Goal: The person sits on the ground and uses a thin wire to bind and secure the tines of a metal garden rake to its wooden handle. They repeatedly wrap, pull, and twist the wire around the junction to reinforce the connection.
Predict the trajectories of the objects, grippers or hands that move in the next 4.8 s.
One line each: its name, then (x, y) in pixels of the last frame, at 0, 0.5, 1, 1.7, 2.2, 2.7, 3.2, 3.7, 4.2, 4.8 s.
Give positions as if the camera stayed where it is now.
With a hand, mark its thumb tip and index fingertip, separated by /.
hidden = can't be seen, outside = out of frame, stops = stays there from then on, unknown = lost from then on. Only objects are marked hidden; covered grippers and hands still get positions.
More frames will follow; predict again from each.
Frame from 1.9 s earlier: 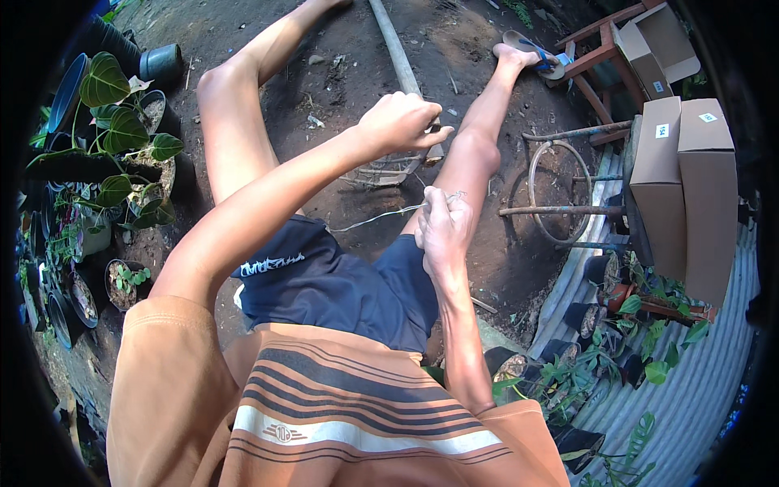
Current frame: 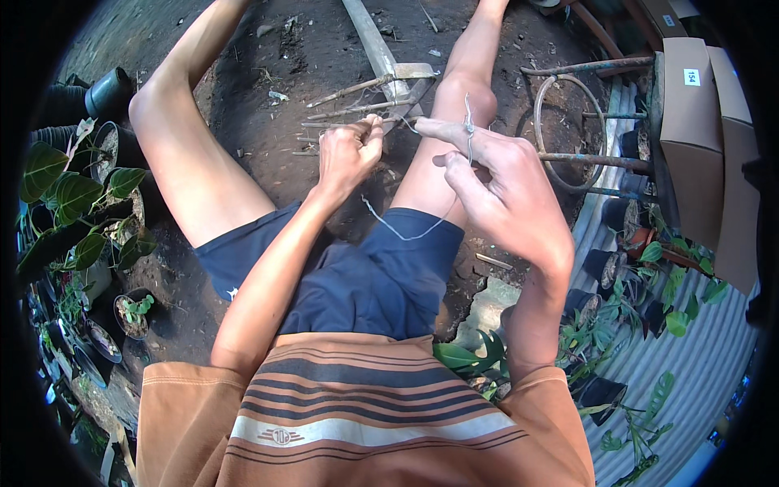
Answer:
metal garden rake with wooden handle: (392, 88) (378, 85) (368, 80) (381, 111) (378, 113) (380, 112) (383, 112) (387, 110) (387, 105) (388, 103)
thin metal wire: (467, 152) (409, 172) (306, 209) (331, 210) (325, 192) (331, 141) (365, 178) (321, 80) (366, 131) (352, 130)
left hand: (379, 127)/(373, 125) (360, 124)/(352, 144) (350, 126)/(343, 146) (350, 141)/(348, 143) (347, 143)/(345, 146) (347, 142)/(347, 146) (350, 143)/(347, 155) (350, 152)/(350, 151) (352, 145)/(351, 151) (356, 143)/(356, 147)
right hand: (456, 157)/(438, 130) (470, 247)/(447, 203) (382, 81)/(376, 79) (350, 122)/(338, 115) (342, 101)/(334, 94) (341, 89)/(328, 81) (336, 116)/(303, 123) (332, 75)/(324, 75) (341, 111)/(312, 110) (350, 98)/(343, 94)

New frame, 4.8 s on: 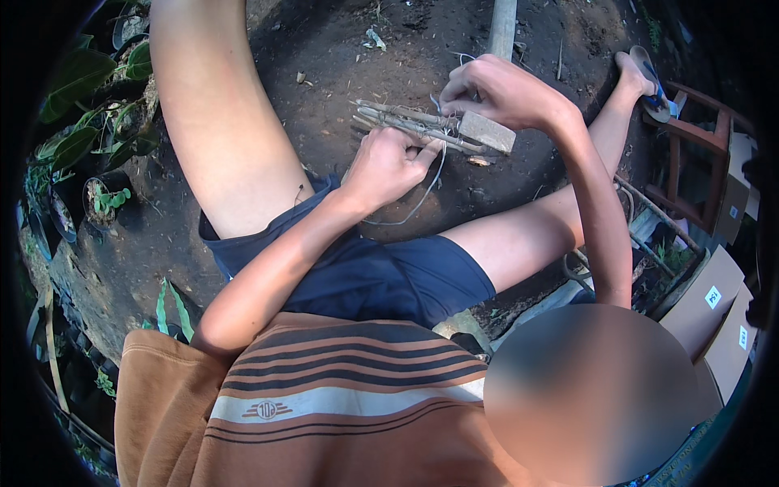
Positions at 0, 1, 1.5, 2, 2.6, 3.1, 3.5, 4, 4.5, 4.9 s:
metal garden rake with wooden handle: (489, 131) (475, 116) (482, 111) (496, 119) (470, 111) (472, 120) (472, 118) (468, 117) (484, 101) (569, 92)
thin metal wire: (441, 134) (443, 64) (461, 52) (452, 72) (444, 48) (404, 119) (393, 127) (404, 121) (429, 126) (514, 121)
left hand: (437, 149)/(430, 149) (428, 140)/(421, 136) (431, 148)/(426, 132) (419, 151)/(437, 138) (400, 139)/(408, 132) (408, 136)/(422, 124) (406, 136)/(422, 124) (407, 132)/(419, 119) (419, 118)/(434, 100) (507, 90)/(519, 77)
right hand: (461, 105)/(454, 93) (457, 112)/(456, 97) (448, 110)/(442, 87) (520, 114)/(525, 110) (419, 135)/(433, 109) (424, 143)/(428, 145) (430, 142)/(428, 135) (424, 142)/(417, 139) (425, 151)/(424, 158) (486, 161)/(472, 152)

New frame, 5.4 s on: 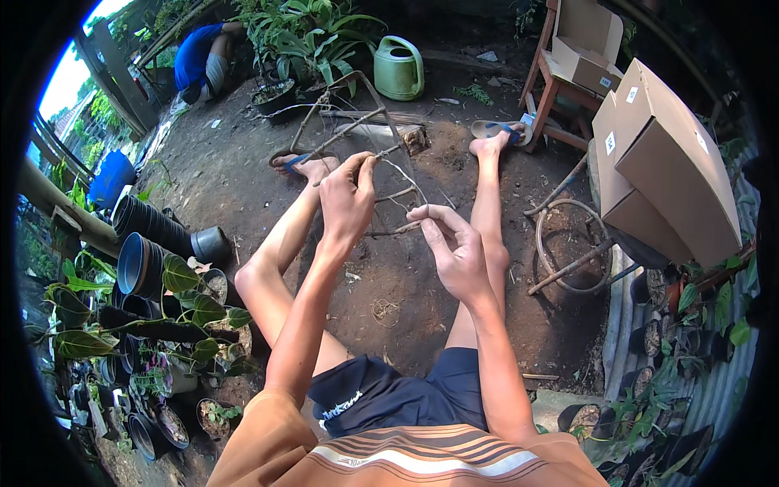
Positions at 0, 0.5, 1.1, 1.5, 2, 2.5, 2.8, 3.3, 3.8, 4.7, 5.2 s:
metal garden rake with wooden handle: (392, 134) (360, 131) (351, 120) (357, 122) (374, 139) (359, 110) (366, 119) (379, 122) (307, 74) (254, 86) (241, 194)
thin metal wire: (404, 180) (361, 152) (356, 184) (367, 188) (373, 210) (375, 198) (378, 206) (389, 205) (323, 145) (293, 165) (313, 197)
left hand: (371, 162)/(371, 157) (344, 168)/(346, 162) (336, 149)/(337, 143) (338, 146)/(338, 139) (353, 156)/(353, 149) (338, 130)/(339, 125) (342, 136)/(343, 130) (352, 140)/(353, 134) (277, 94)/(286, 95) (271, 140)/(266, 133) (281, 206)/(292, 208)
right hand: (424, 216)/(414, 216) (378, 135)/(371, 127) (376, 221)/(369, 219) (393, 237)/(377, 229) (406, 259)/(409, 244) (409, 236)/(415, 234) (403, 261)/(407, 257) (387, 234)/(389, 237) (340, 173)/(334, 174) (320, 147)/(312, 151) (342, 185)/(339, 190)

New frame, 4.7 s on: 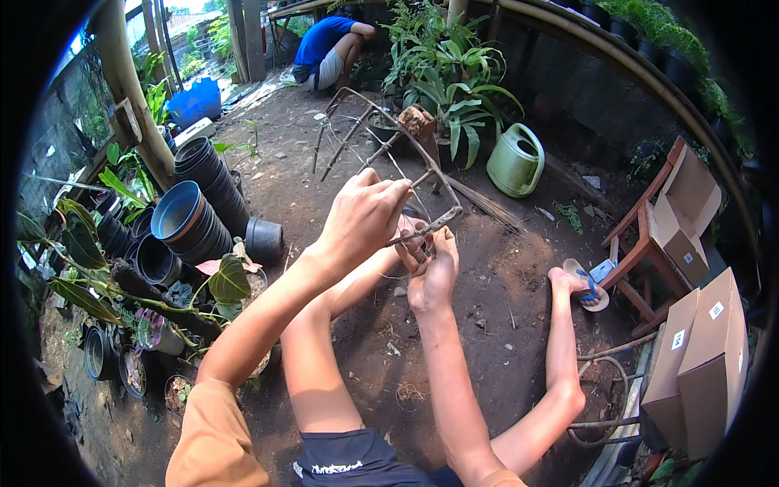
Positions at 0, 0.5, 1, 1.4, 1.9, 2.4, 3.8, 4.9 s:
metal garden rake with wooden handle: (416, 129) (337, 228) (344, 232) (350, 240) (352, 241) (356, 244) (379, 254) (360, 254)
thin metal wire: (408, 231) (409, 272) (427, 276) (439, 270) (452, 259) (456, 276) (458, 329) (447, 321)
left hand: (407, 200)/(403, 189) (375, 265)/(383, 272) (389, 271)/(399, 271) (396, 267)/(409, 275) (397, 272)/(412, 279) (402, 278)/(414, 279) (404, 301)/(417, 310) (382, 290)/(383, 284)
right hand: (444, 230)/(433, 227) (444, 277)/(438, 278) (479, 283)/(479, 282) (493, 268)/(491, 267) (483, 256)/(482, 252) (495, 278)/(495, 274) (394, 301)/(400, 297) (393, 290)/(388, 287)

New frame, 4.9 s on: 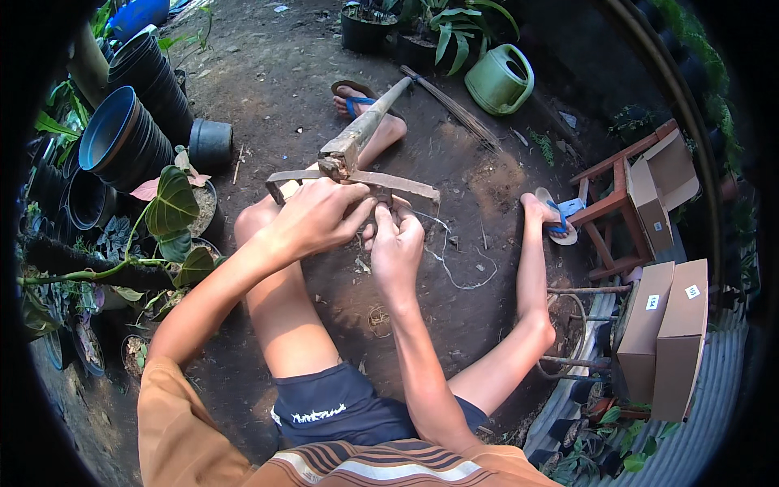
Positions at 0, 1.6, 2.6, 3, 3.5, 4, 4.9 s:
metal garden rake with wooden handle: (342, 156) (354, 166) (340, 152) (340, 151) (372, 189) (368, 184) (369, 178)
thin metal wire: (446, 243) (399, 230) (399, 215) (398, 214) (409, 261) (412, 269) (409, 242)
left hand: (370, 203)/(368, 195) (386, 216)/(380, 219) (381, 190)/(386, 215) (375, 198)/(383, 226) (394, 220)/(397, 247) (392, 222)/(396, 256) (414, 275)/(411, 260)
right hand: (381, 202)/(372, 198) (409, 233)/(414, 229) (414, 207)/(418, 194) (411, 234)/(413, 202) (437, 246)/(438, 230) (435, 244)/(433, 222) (439, 236)/(442, 218)

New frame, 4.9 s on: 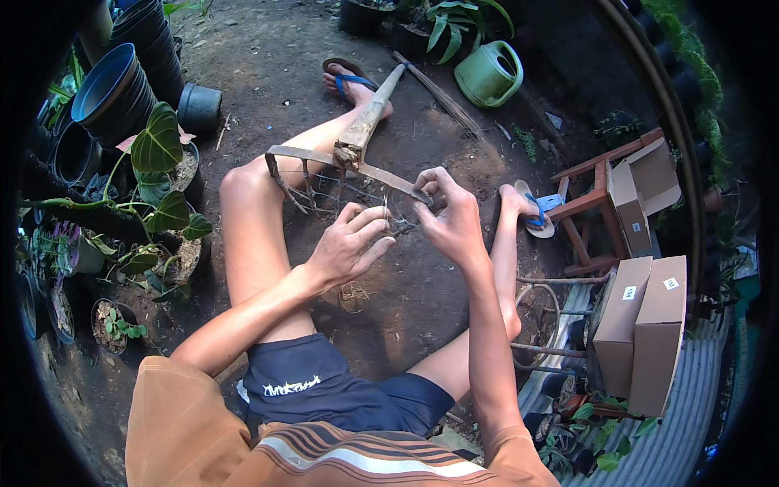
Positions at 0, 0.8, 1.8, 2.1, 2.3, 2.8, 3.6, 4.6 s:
metal garden rake with wooden handle: (353, 144) (380, 198) (343, 211) (344, 210) (348, 211) (347, 210) (328, 212) (328, 212)
thin metal wire: (387, 209) (373, 232) (359, 244) (355, 243) (359, 249) (351, 251) (349, 262) (354, 260)
left hand: (390, 243)/(388, 228) (366, 271)/(380, 249) (351, 247)/(357, 256) (352, 247)/(356, 256) (355, 246)/(360, 256) (349, 255)/(358, 267) (355, 281)/(362, 278) (355, 276)/(364, 280)
right hand: (417, 205)/(422, 187) (387, 239)/(394, 236) (366, 266)/(370, 258) (369, 255)/(372, 232) (374, 266)/(384, 240) (377, 246)/(386, 234) (352, 263)/(353, 256) (363, 236)/(360, 249)

